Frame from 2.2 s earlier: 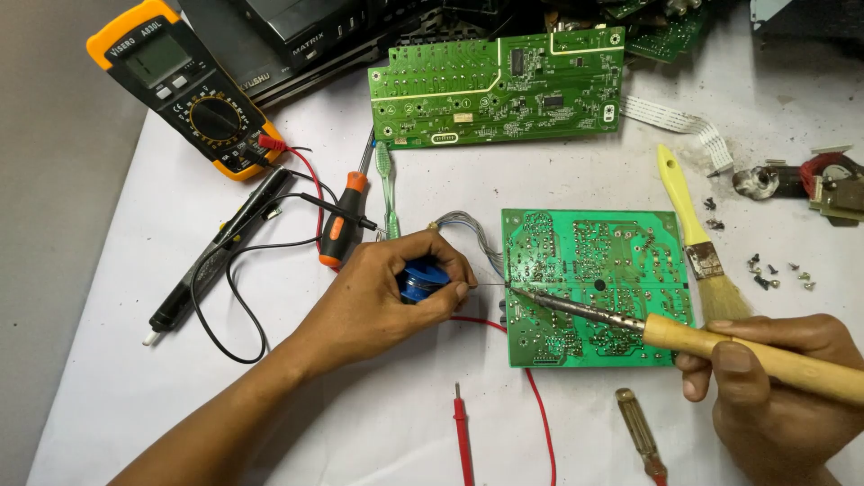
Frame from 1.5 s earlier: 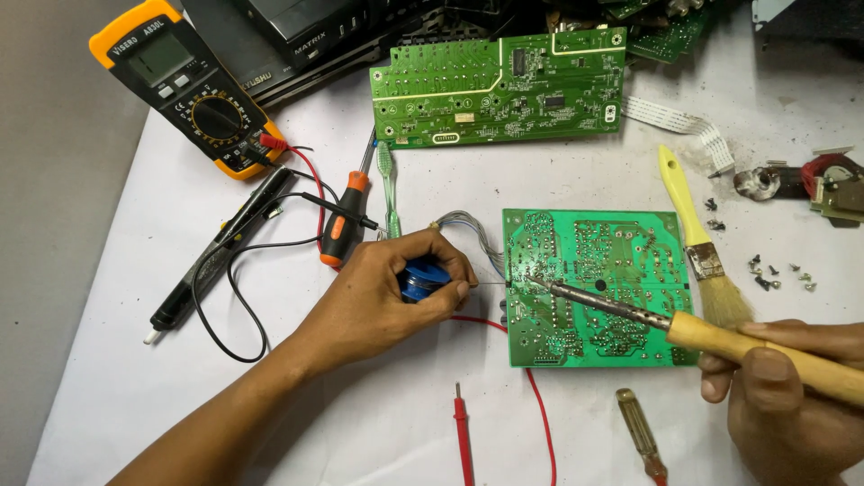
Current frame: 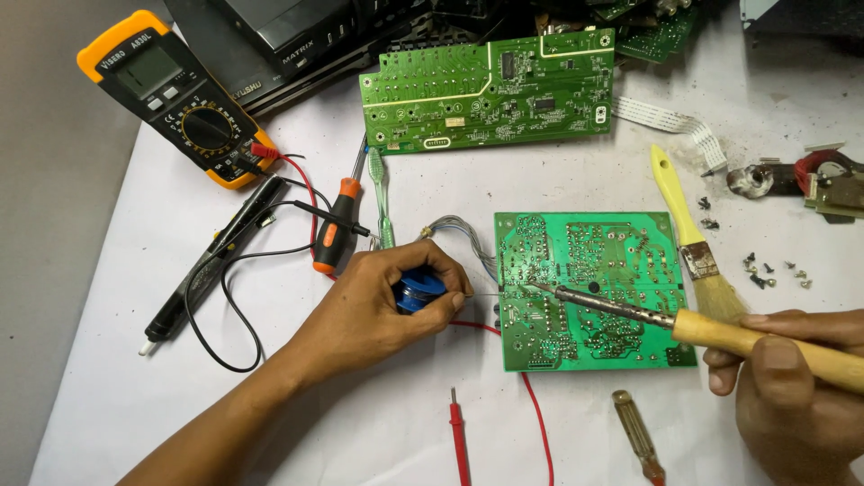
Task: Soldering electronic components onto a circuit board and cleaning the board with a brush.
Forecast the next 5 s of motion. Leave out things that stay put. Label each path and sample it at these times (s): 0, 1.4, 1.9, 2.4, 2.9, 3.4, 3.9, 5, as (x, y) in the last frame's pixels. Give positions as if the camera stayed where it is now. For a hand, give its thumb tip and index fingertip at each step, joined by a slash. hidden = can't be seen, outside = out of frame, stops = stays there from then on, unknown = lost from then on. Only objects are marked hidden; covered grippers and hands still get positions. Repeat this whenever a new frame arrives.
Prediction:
wooden-handled soldering iron: (710, 333) (783, 263) (735, 309) (729, 310) (729, 313) (735, 323) (718, 352) (701, 355)
blue solder wire spool: (420, 290) (420, 296) (436, 311) (435, 307) (435, 304) (453, 316) (457, 320) (462, 323)
left hand: (458, 302)/(453, 299) (464, 307)/(458, 301) (475, 318)/(473, 312) (473, 314)/(471, 308) (475, 308)/(473, 302) (489, 304)/(482, 303) (496, 307)/(488, 304) (501, 309)/(494, 306)
right hand: (780, 332)/(760, 329) outside/(829, 258) (811, 316)/(777, 310) (802, 315)/(777, 304) (797, 310)/(771, 304) (819, 323)/(790, 310) (797, 349)/(764, 338) (771, 359)/(752, 351)

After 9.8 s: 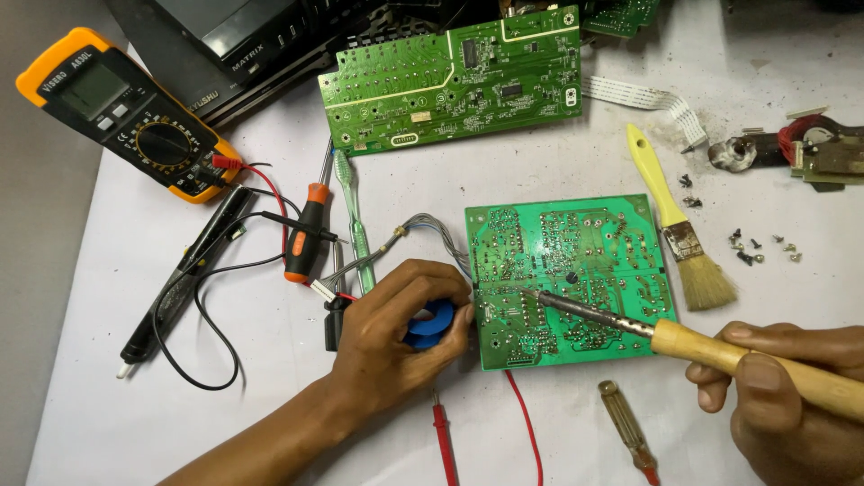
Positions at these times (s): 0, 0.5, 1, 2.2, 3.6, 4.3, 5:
wooden-handled soldering iron: (687, 346) (683, 346) (689, 343) (769, 277) (738, 213) (749, 233) (724, 218)
squarish green circuit board with grey wires: (570, 279) (570, 279) (570, 279) (570, 279) (576, 281) (563, 274) (553, 266)
left hand: (467, 304)/(462, 301) (473, 308)/(465, 305) (473, 308)/(465, 302) (466, 310)/(461, 307) (502, 421)/(506, 416) (456, 356)/(472, 345) (439, 308)/(445, 313)
right hand: (765, 348)/(740, 334) (752, 344)/(723, 336) (767, 350)/(744, 332) outside/(819, 271) (736, 287)/(718, 253) (725, 299)/(731, 279) (721, 288)/(690, 255)

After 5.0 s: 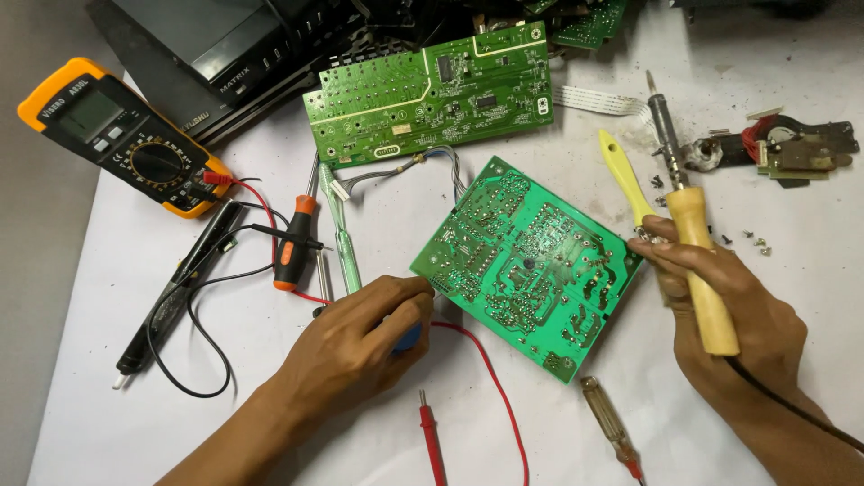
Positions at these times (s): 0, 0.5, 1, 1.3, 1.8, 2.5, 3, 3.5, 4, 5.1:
wooden-handled soldering iron: (689, 215) (716, 225) (690, 270) (761, 273) (779, 244) (748, 240) (733, 235) (739, 233) (716, 241) (660, 304)
blue solder wire spool: (408, 336) (404, 324) (409, 315) (386, 298) (359, 286) (393, 313) (394, 315) (390, 314) (398, 321) (397, 315)
squarish green circuit board with grey wires: (528, 266) (523, 279) stops
left hand: (421, 310)/(426, 314) (423, 304)/(424, 292) (432, 310)/(425, 292) (416, 292)/(417, 276) (403, 282)/(400, 279) (431, 301)/(428, 299) (433, 304)/(428, 304) (430, 302)/(425, 304) (437, 311)/(434, 311) (436, 309)/(430, 307)
right hand: (691, 282)/(658, 251) (702, 282)/(681, 266) (685, 331)/(666, 304) (827, 364)/(774, 275) (818, 279)/(812, 297) (818, 226)/(784, 224) (807, 222)/(766, 227) (801, 223)/(769, 228) (777, 235)/(754, 232) (721, 296)/(709, 291)

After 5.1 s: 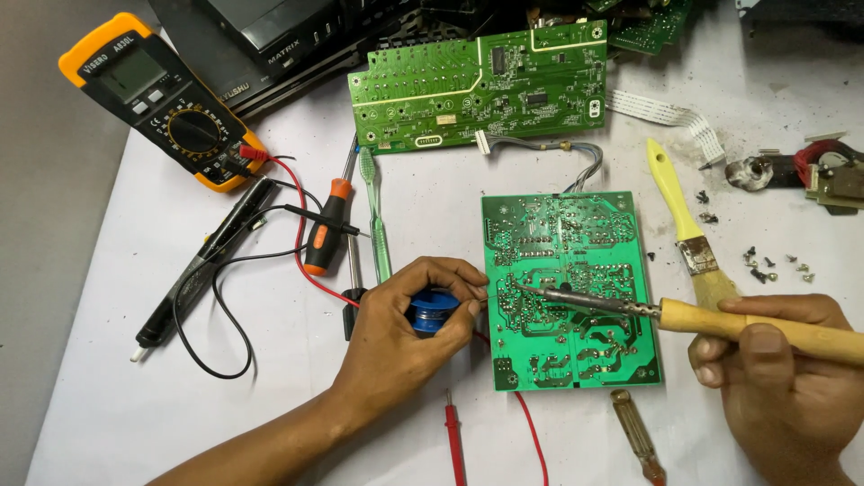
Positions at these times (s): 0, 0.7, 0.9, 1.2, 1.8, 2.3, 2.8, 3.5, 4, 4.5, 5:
right hand: (764, 318)/(748, 311) (748, 319)/(733, 318) (746, 318)/(731, 314) (746, 318)/(731, 317) (746, 321)/(731, 316) (745, 322)/(730, 318) (745, 319)/(732, 318) (747, 324)/(734, 318) (745, 323)/(731, 316) (746, 322)/(732, 317) (753, 323)/(737, 321)

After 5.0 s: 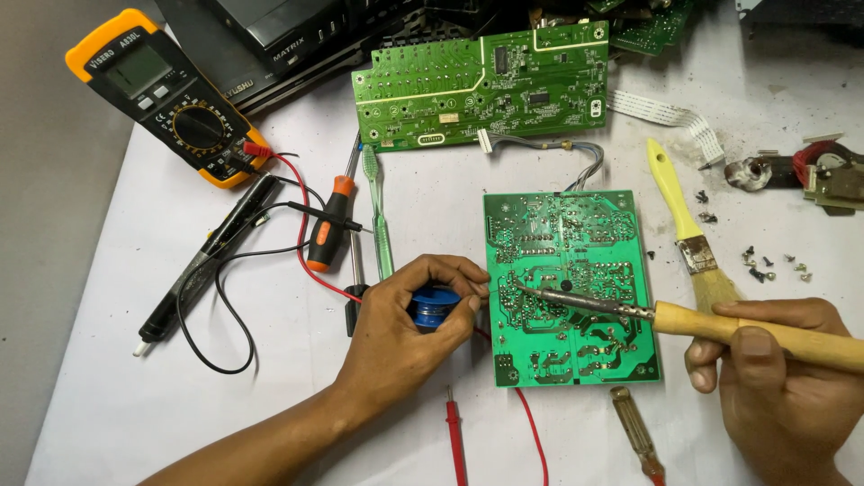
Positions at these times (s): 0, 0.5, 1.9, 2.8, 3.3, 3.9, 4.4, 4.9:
wooden-handled soldering iron: (690, 323) (687, 323) (701, 319) (687, 323) (688, 323) (691, 311) (691, 312) (733, 312)
right hand: (751, 322)/(736, 320) (747, 327)/(733, 318) (777, 317)/(752, 314) (748, 321)/(732, 319) (750, 327)/(738, 320) (751, 315)/(734, 307) (752, 320)/(734, 309) (826, 306)/(770, 303)

